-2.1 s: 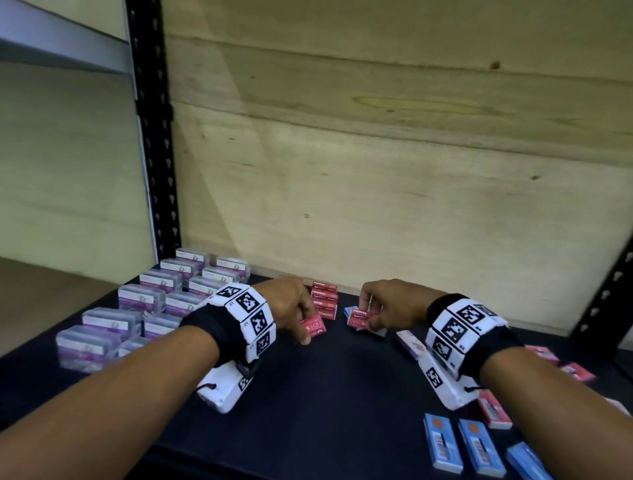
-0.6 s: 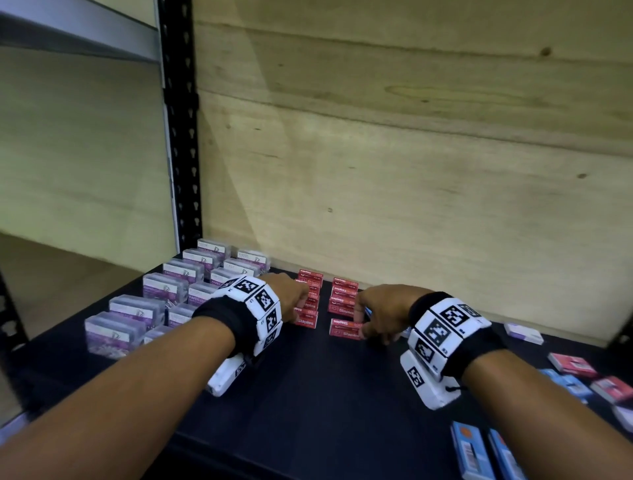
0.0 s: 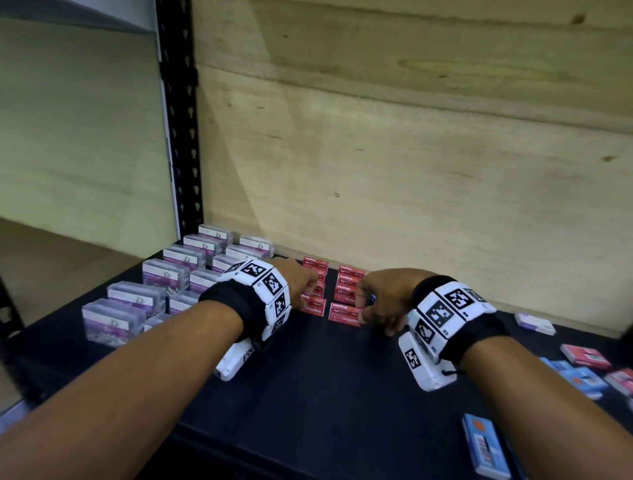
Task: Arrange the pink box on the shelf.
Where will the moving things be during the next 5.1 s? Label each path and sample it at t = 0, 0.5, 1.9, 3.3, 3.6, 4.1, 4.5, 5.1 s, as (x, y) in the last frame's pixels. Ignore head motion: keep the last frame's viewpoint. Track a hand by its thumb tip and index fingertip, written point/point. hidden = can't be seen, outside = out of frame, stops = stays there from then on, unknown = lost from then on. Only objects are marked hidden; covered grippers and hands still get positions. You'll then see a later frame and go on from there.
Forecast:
pink staples box: hidden hidden (427, 295) (376, 305) (315, 322) (296, 327) (294, 327) (300, 327)
pink staples box: (534, 411) (534, 411) (528, 402) (437, 321) (378, 336) (357, 341) (354, 341) (348, 338)
left hand: (309, 301)/(313, 283) (301, 305)/(303, 279) (432, 304)/(415, 293) (370, 304)/(375, 294) (308, 321)/(310, 308) (287, 331)/(289, 310) (283, 323)/(283, 314) (289, 324)/(288, 312)
right hand: (361, 319)/(361, 313) (374, 324)/(371, 307) (514, 393)/(516, 386) (454, 317)/(424, 308) (391, 328)/(367, 323) (361, 342)/(351, 328) (368, 349)/(372, 343) (367, 343)/(365, 338)

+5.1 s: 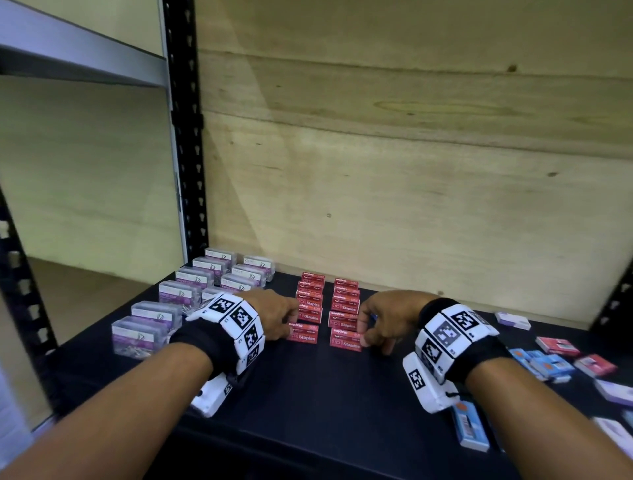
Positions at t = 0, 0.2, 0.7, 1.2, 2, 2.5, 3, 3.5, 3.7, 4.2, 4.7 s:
pink staples box: (558, 346) (558, 346) (558, 346) (558, 346) (558, 346) (565, 345) (551, 339) (544, 329) (529, 316) (430, 281) (310, 322)
pink staples box: (594, 365) (594, 365) (594, 365) (594, 365) (594, 365) (594, 367) (588, 359) (588, 353) (587, 351) (494, 297) (385, 328)
left hand: (293, 330)/(292, 321) (294, 330)/(292, 320) (295, 331)/(294, 318) (293, 339)/(295, 318) (535, 336)/(525, 328) (563, 351)/(551, 335) (546, 333)/(541, 337) (547, 318)/(539, 320) (530, 303)/(522, 308) (432, 269)/(424, 276) (310, 308)/(302, 314)
right hand: (363, 343)/(361, 340) (361, 345)/(360, 340) (361, 343)/(358, 340) (355, 345)/(356, 337) (629, 367)/(602, 350) (629, 382)/(599, 356) (611, 363)/(593, 356) (605, 353)/(597, 356) (604, 347)/(603, 354) (510, 286)/(512, 299) (379, 323)/(389, 321)

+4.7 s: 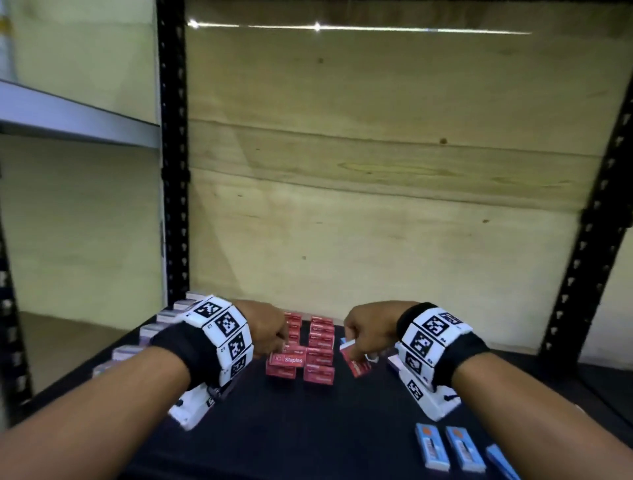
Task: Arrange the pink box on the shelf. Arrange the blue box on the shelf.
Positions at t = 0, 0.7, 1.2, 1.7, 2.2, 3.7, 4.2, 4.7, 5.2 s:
pink staples box: (287, 358) (271, 386) stops
pink staples box: (355, 360) (324, 395) (323, 397) (318, 394) stops
blue staples box: (362, 335) (362, 335) (362, 335) (362, 335) (362, 335) (373, 341) (376, 335) stops
left hand: (286, 344)/(279, 350) (267, 377)/(269, 376) (257, 386)/(263, 375) (263, 384)/(267, 372) (298, 338)/(292, 336) (376, 340)/(375, 329) (379, 322)/(385, 325) (374, 330)/(374, 323) (388, 331)/(381, 322)
right hand: (349, 355)/(358, 353) (318, 391)/(323, 381) (339, 401)/(345, 396) (331, 396)/(334, 389) (382, 364)/(379, 358) (416, 350)/(417, 339) (420, 340)/(418, 335) (416, 338)/(417, 330) (425, 343)/(441, 337)

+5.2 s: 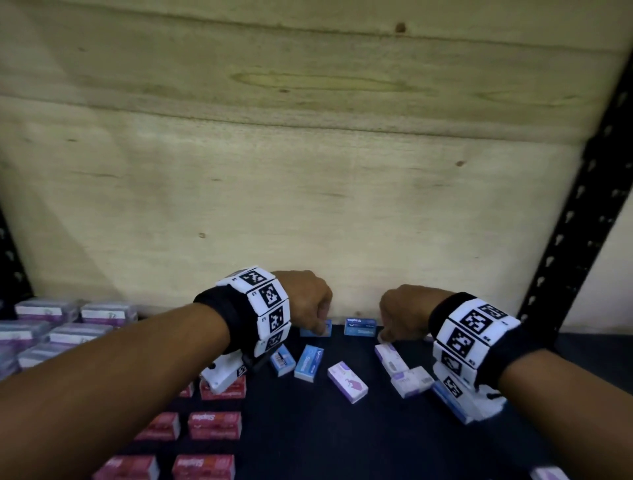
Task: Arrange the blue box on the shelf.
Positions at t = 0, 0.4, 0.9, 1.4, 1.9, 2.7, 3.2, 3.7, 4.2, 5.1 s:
blue staples box: (283, 359) (283, 359) (283, 359) (283, 359) (283, 361) (283, 363) (283, 362) (282, 360) (280, 360) (321, 355)
blue staples box: (309, 362) (309, 362) (309, 362) (309, 362) (309, 362) (309, 362) (309, 362) (309, 362) (310, 363) (374, 358)
white and purple box: (347, 381) (351, 388) (414, 420) (450, 444) (439, 439) stops
white and purple box: (391, 358) (389, 357) (447, 355) (535, 383) (534, 385) (534, 385) (534, 385) hidden hidden hidden
white and purple box: (412, 381) (412, 381) (412, 381) (412, 381) (412, 381) (453, 343) (483, 352) hidden hidden hidden
left hand: (329, 331)/(321, 317) (368, 399)/(325, 359) (422, 437)/(377, 388) (461, 470)/(423, 411) (364, 369)/(358, 362) (278, 362)/(291, 349) (280, 362)/(293, 348) (270, 358)/(294, 343) (264, 363)/(276, 345) (319, 347)/(308, 341)
right hand: (379, 338)/(400, 330) (379, 366)/(411, 356) (451, 371)/(466, 358) (552, 401)/(566, 393) (486, 361)/(494, 353) (466, 358)/(450, 335) (502, 367)/(487, 345) (376, 351)/(384, 342) (305, 385)/(334, 359) (385, 364)/(381, 347)

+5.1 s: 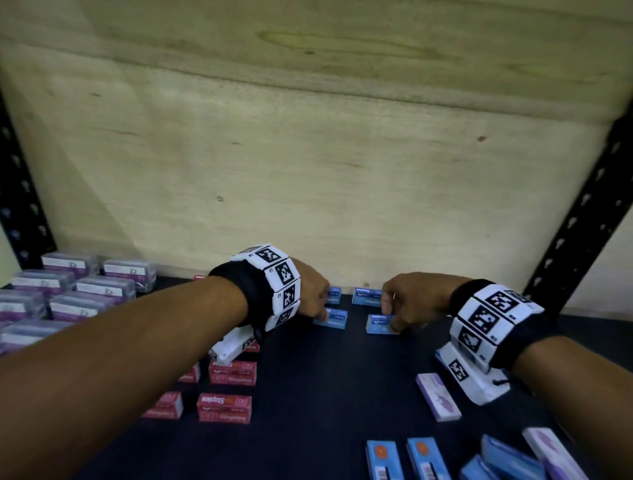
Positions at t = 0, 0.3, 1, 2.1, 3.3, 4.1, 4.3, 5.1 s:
blue staples box: (381, 325) (381, 324) (372, 315) (377, 315) stops
blue staples box: (385, 461) (385, 461) (385, 461) (385, 461) (377, 445) (351, 362) (333, 348) (327, 348)
blue staples box: (511, 458) (511, 458) (511, 458) (511, 458) (504, 424) (418, 347) (399, 341) (392, 341)
left hand: (329, 312)/(318, 306) (323, 315)/(312, 300) (323, 305)/(316, 292) (383, 443)/(371, 406) outside/(355, 430) (343, 342)/(352, 347) (333, 333)/(349, 325) (335, 349)/(344, 328)
right hand: (391, 331)/(387, 315) (394, 330)/(394, 320) (384, 317)/(385, 304) (482, 402)/(477, 384) (515, 451)/(520, 423) (426, 354)/(425, 338) (404, 348)/(403, 331) (399, 344)/(397, 328)

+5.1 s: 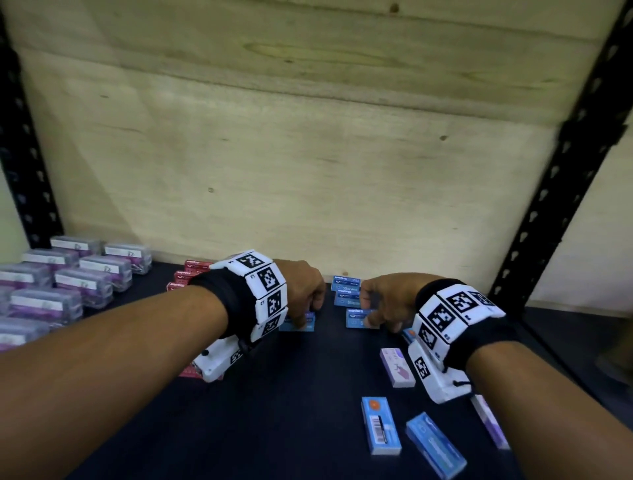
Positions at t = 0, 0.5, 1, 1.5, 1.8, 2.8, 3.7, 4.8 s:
blue staples box: (381, 426) (381, 426) (381, 426) (381, 426) (381, 426) (381, 426) (381, 426) (320, 399)
blue staples box: (435, 445) (435, 445) (435, 445) (435, 445) (435, 445) (435, 445) (435, 444) (402, 401)
white and purple box: (398, 367) (398, 367) (398, 367) (398, 369) (402, 366) (586, 413) hidden hidden
left hand: (307, 323)/(317, 306) (293, 309)/(294, 297) (297, 300)/(291, 296) (344, 350)/(345, 333) (350, 371)/(364, 347) (349, 371)/(361, 349) (382, 469)/(374, 400) (331, 401)/(310, 389)
right hand: (366, 321)/(366, 308) (357, 316)/(357, 305) (355, 314)/(355, 301) (378, 356)/(406, 354) (396, 373)/(403, 357) (580, 428)/(607, 397) (432, 448)/(433, 408) (410, 431)/(403, 397)

